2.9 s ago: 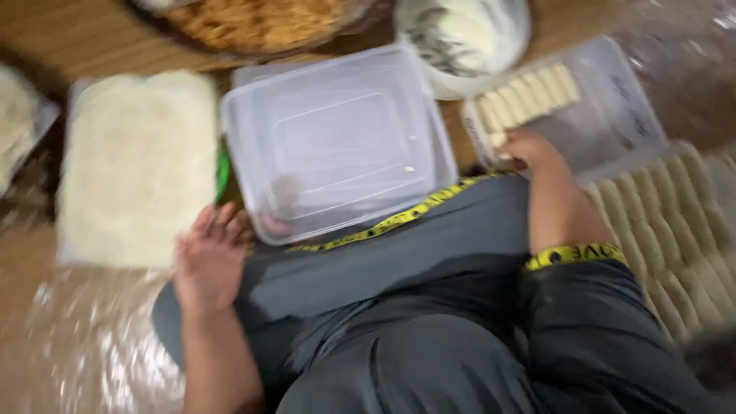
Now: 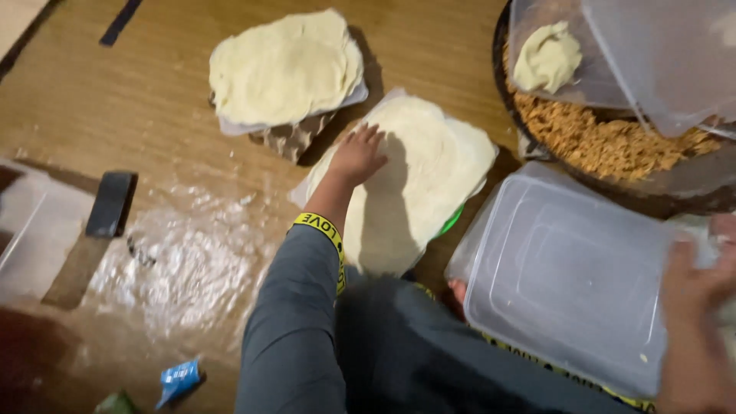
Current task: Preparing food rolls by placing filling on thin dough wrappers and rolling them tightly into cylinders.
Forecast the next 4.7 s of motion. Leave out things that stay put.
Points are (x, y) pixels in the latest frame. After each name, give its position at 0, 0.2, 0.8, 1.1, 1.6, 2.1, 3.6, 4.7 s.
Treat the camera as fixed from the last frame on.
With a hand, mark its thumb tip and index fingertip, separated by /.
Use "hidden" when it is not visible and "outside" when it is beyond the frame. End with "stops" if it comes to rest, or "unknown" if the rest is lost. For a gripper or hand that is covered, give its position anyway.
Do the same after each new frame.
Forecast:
thin round dough wrapper: (405, 173) (405, 173) (398, 174) (388, 171) (375, 181) (375, 233) (633, 250) (572, 261)
left hand: (384, 161)/(380, 134) (397, 154)/(390, 120) (392, 148)/(384, 141) (390, 158)/(386, 134) (357, 179)/(359, 171) (359, 245)/(363, 224) (635, 277)/(636, 265) (302, 151)/(258, 170)
right hand: (685, 242)/(713, 224) (576, 199)/(597, 175) (402, 151)/(401, 137) (400, 146)/(399, 140) (400, 164)/(395, 156) (400, 236)/(379, 219) (678, 297)/(674, 289) (675, 310)/(682, 291)

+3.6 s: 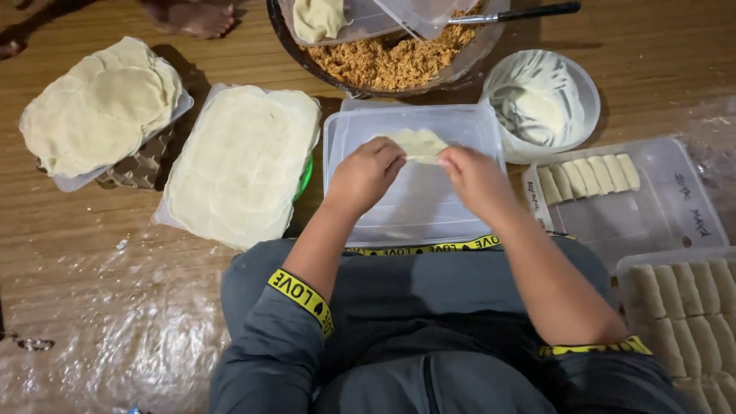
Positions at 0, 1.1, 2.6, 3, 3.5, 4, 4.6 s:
thin round dough wrapper: (416, 146) (401, 172) stops
portion of orange shredded filling: hidden hidden hidden (392, 61) (396, 116) (404, 174) (414, 171)
left hand: (400, 166)/(400, 156) (136, 190)/(99, 227) (335, 140)/(329, 131) (334, 141)/(328, 134) (341, 140)/(338, 128) (396, 181)/(392, 174) (406, 182)/(405, 172)
right hand: (442, 166)/(441, 161) (457, 176)/(459, 160) (392, 82)/(395, 72) (399, 66)/(395, 59) (408, 121)/(403, 111) (404, 193)/(400, 164) (420, 178)/(421, 164)

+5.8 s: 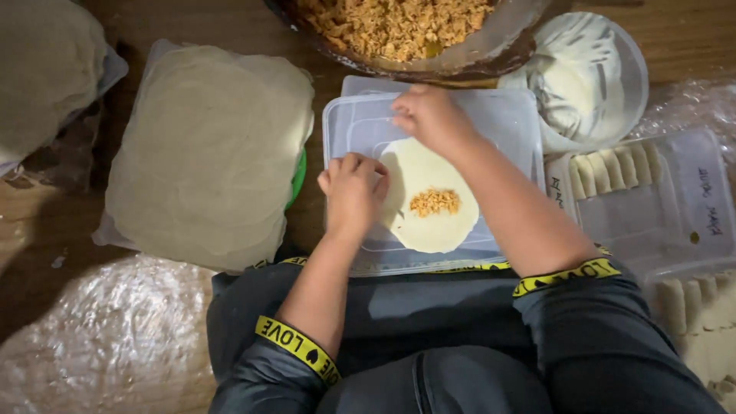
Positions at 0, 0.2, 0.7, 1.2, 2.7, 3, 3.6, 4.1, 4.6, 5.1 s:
thin round dough wrapper: (428, 194) (428, 194) (428, 194) (427, 191) (439, 176) (432, 177) (433, 176) (434, 180) (435, 177) (440, 173)
left hand: (384, 183)/(383, 173) (386, 179)/(383, 172) (424, 215)/(413, 194) (407, 240)/(401, 232) (424, 226)/(421, 195) (406, 210)/(406, 196) (416, 213)/(421, 197) (430, 240)/(439, 209) (413, 220)/(420, 201) (410, 210)/(414, 187)
right hand: (399, 122)/(396, 110) (406, 111)/(400, 111) (434, 220)/(432, 195) (445, 241)/(448, 234) (461, 200)/(454, 198) (448, 206)/(439, 204) (431, 214)/(434, 197) (448, 166)/(451, 160) (430, 229)/(436, 204) (445, 203)/(442, 184)

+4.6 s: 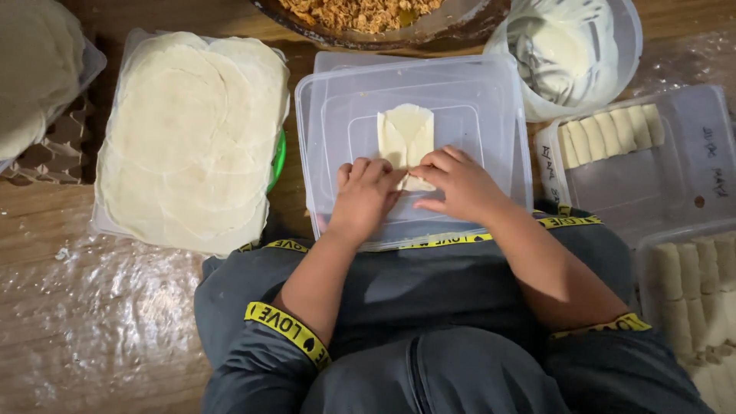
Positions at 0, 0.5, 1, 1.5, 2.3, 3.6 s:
thin round dough wrapper: (406, 147) (409, 142) (418, 131) (424, 114) (492, 145) (566, 197)
left hand: (398, 197)/(403, 177) (393, 187)/(394, 163) (398, 158)/(401, 134) (399, 139)/(405, 108) (454, 182)/(494, 143) (286, 167)/(283, 165)
right hand: (414, 203)/(417, 178) (427, 176)/(422, 157) (430, 157)/(419, 130) (440, 136)/(433, 103) (475, 177)/(484, 136) (553, 205)/(563, 198)

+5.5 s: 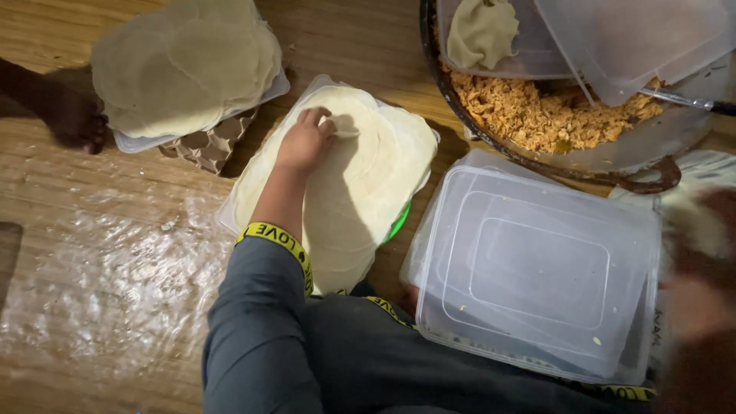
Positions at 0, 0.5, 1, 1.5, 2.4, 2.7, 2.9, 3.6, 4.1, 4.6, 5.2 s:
thin round dough wrapper: (333, 144) (303, 138) (323, 241) (518, 347) (535, 234) (540, 245) stops
portion of orange shredded filling: hidden hidden hidden hidden hidden hidden hidden (621, 112) (552, 249) (544, 263) (540, 258)
left hand: (332, 141)/(331, 132) (303, 157)/(307, 146) (300, 251)/(305, 234) (492, 331)/(478, 327) (505, 282)/(488, 258) (513, 239)/(518, 225) (509, 227)/(517, 215) (506, 229)/(511, 222) (511, 236)/(519, 226) (534, 268)/(537, 250) (519, 251)/(518, 244)
right hand: (698, 246)/(712, 209) (344, 145)/(335, 134) (352, 235)/(331, 223) (575, 350)/(566, 354) (609, 228)/(601, 219) (590, 97)/(587, 93) (590, 93)/(590, 112) (630, 110)/(650, 99) (563, 268)/(559, 242) (558, 264)/(562, 247) (561, 250)/(566, 237)

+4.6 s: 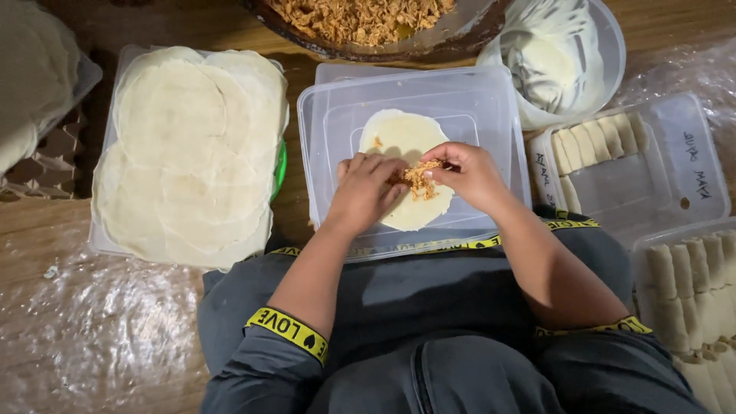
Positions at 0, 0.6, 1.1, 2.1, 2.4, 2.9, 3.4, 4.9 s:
thin round dough wrapper: (407, 168) (407, 168) (407, 168) (407, 168) (396, 156) (393, 149) (398, 148) (390, 145)
portion of orange shredded filling: (419, 178) (412, 176) (412, 176) (409, 176) (403, 176) hidden hidden hidden
left hand: (405, 189)/(403, 171) (390, 178)/(388, 171) (404, 199)/(394, 161) (389, 211)/(383, 183) (394, 218)/(393, 214) (382, 179)/(379, 173) (364, 200)/(359, 192) (399, 201)/(391, 171)
right hand: (427, 176)/(425, 157) (419, 163)/(420, 147) (414, 195)/(412, 147) (424, 182)/(424, 161) (432, 197)/(434, 193) (426, 165)/(420, 163) (392, 189)/(386, 179) (416, 183)/(415, 178)

